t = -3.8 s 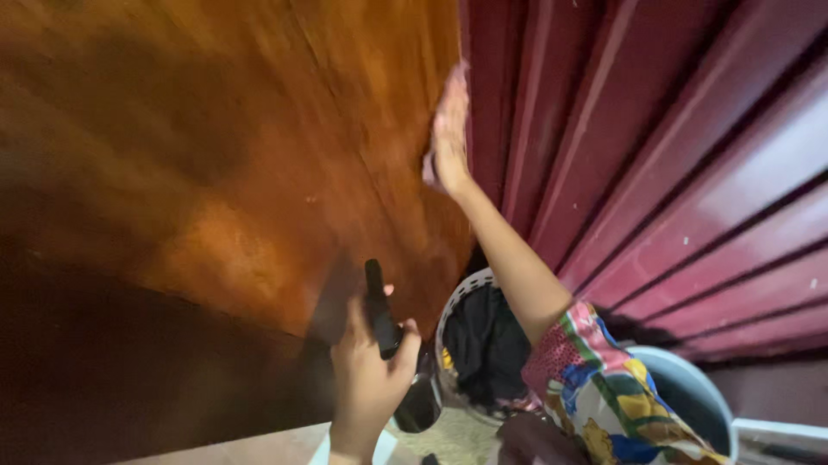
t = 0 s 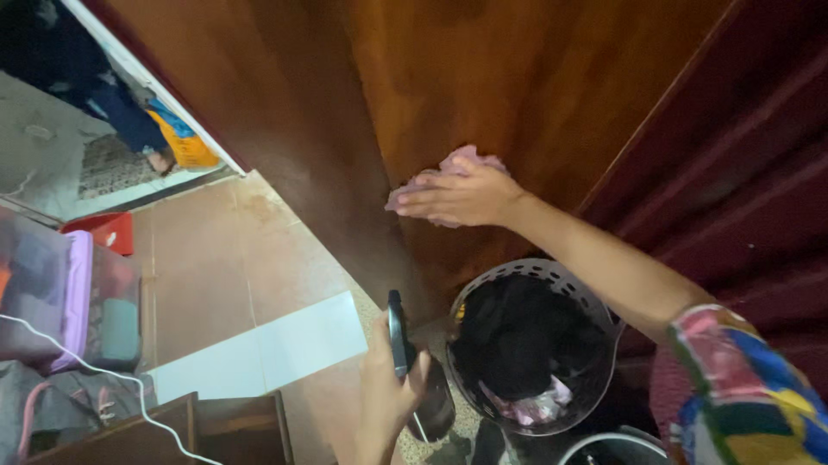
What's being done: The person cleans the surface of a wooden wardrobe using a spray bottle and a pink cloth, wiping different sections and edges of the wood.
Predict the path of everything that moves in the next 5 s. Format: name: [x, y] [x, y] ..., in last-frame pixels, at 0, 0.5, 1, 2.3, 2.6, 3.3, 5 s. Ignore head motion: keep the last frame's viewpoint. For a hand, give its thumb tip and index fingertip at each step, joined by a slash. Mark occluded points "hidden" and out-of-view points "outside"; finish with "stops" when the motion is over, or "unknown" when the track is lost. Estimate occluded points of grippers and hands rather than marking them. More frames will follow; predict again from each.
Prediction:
dark spray bottle: [422, 384] [416, 392] [415, 392] [434, 362] [435, 359] [438, 364] [419, 341]
pink cloth: [446, 178] [403, 150] [346, 112] hidden [434, 74] [601, 18] hidden
left hand: [421, 353]/[393, 312] [413, 357]/[391, 327] [409, 358]/[386, 329] [428, 331]/[403, 306] [431, 332]/[409, 305] [435, 333]/[413, 305] [419, 303]/[413, 262]

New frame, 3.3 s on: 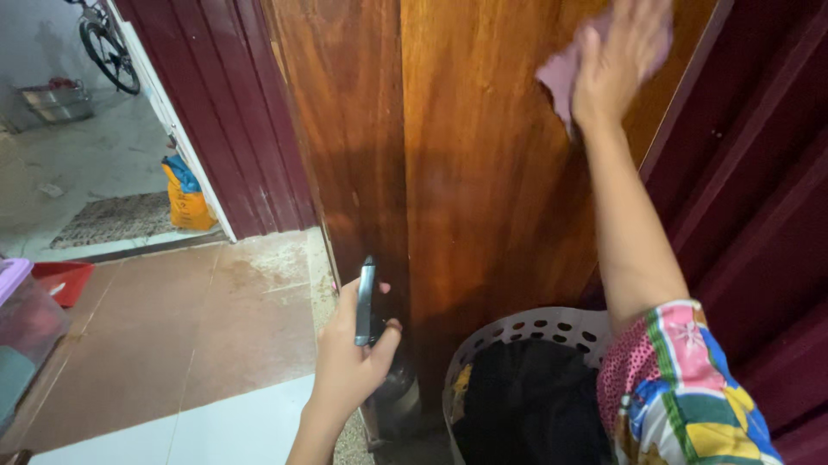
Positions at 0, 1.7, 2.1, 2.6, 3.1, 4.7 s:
dark spray bottle: [387, 364] [370, 296] [366, 298] [376, 304] [373, 317] [376, 325]
pink cloth: [598, 65] hidden [644, 67] [444, 75] [645, 73] [618, 83]
left hand: [393, 322]/[375, 280] [381, 243]/[385, 191] [377, 251]/[382, 202] [386, 261]/[393, 214] [384, 274]/[387, 234] [385, 282]/[389, 242]
right hand: [582, 35]/outside [440, 44]/outside [651, 50]/[697, 13] [448, 78]/[461, 11] [664, 41]/[709, 3] [619, 51]/[666, 16]

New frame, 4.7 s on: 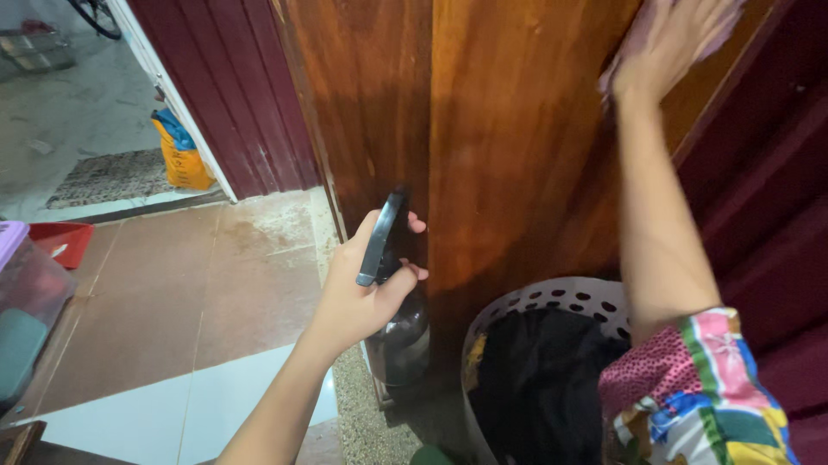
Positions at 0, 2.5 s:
dark spray bottle: [399, 314] [303, 172]
pink cloth: [664, 36] [468, 58]
left hand: [408, 267]/[412, 222] [292, 29]/outside
right hand: outside [398, 69]/outside

